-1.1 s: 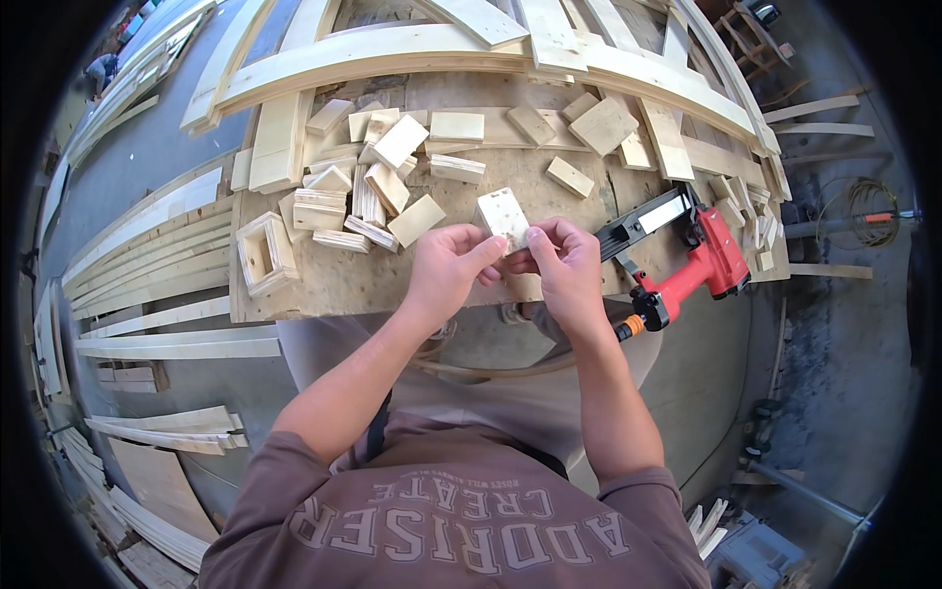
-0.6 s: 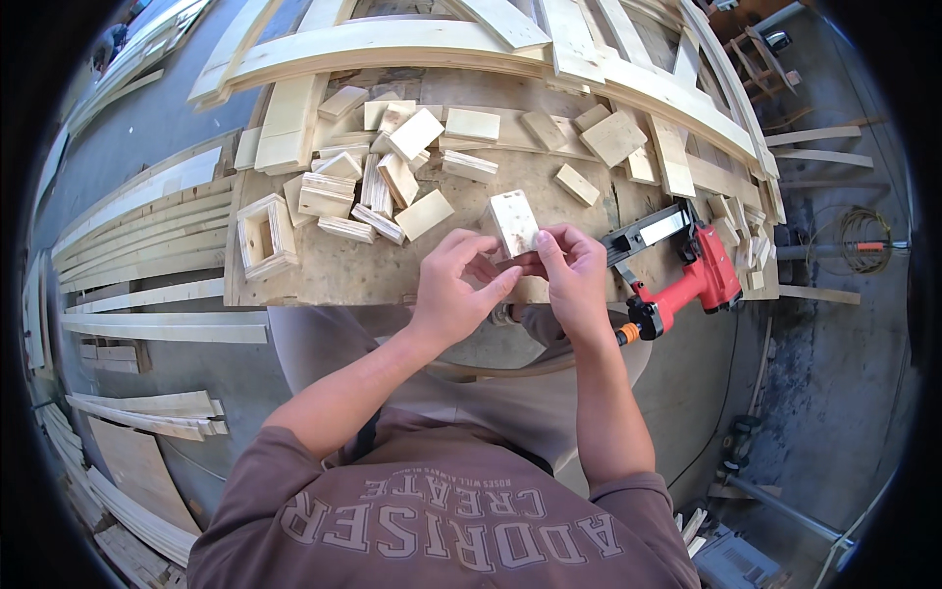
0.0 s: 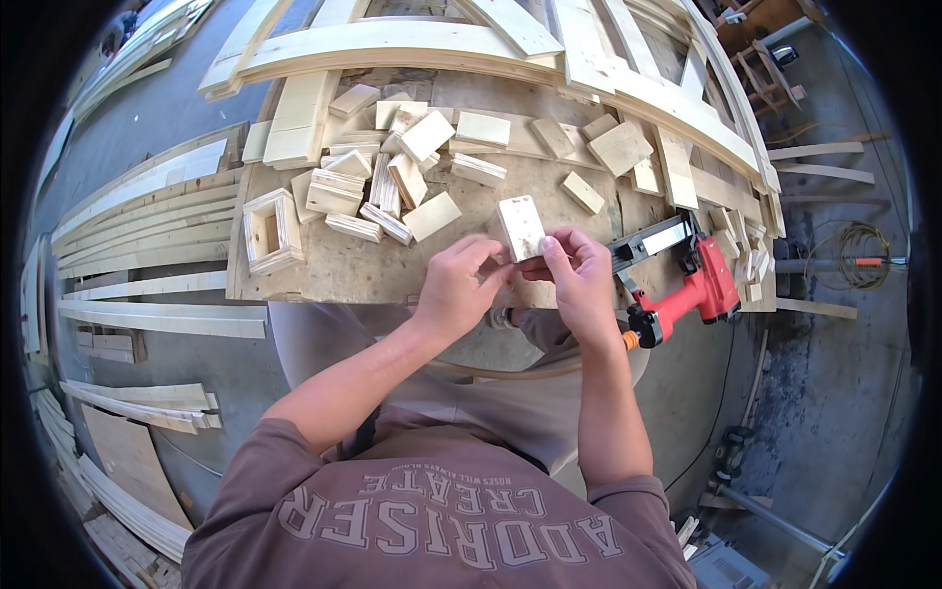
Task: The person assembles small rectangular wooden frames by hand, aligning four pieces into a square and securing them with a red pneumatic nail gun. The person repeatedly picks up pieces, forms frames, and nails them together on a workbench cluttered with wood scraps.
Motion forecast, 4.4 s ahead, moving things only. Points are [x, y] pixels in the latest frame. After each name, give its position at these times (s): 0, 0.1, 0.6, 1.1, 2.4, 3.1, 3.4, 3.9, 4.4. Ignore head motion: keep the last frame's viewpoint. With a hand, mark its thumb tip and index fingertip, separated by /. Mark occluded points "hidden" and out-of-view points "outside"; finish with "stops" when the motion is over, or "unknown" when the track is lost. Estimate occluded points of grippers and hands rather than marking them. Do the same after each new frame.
left hand: [511, 268]/[502, 251] [509, 268]/[502, 252] [504, 268]/[502, 250] [504, 269]/[502, 252] [517, 269]/[516, 244] [516, 270]/[516, 243] [515, 270]/[515, 243] [511, 268]/[511, 244] [516, 265]/[518, 239]
right hand: [544, 237]/[532, 242] [544, 236]/[532, 239] [543, 237]/[533, 240] [543, 241]/[536, 248] [543, 246]/[535, 242] [542, 256]/[531, 240] [534, 260]/[529, 241] [628, 252]/[637, 243] [677, 283]/[678, 286]

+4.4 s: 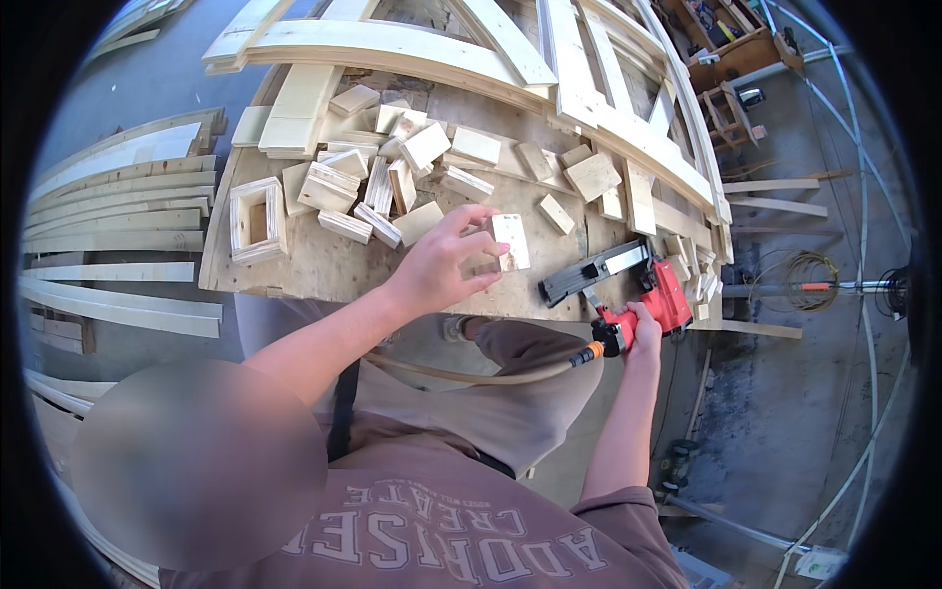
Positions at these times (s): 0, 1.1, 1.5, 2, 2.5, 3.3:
red pneumatic nail gun: [640, 294] [638, 307] [619, 346] [615, 337] [631, 331] [634, 305]
right hand: [633, 305]/[634, 308] [647, 334]/[657, 324] [614, 383]/[621, 364] [607, 376]/[612, 356] [624, 359]/[630, 351] [638, 301]/[636, 307]

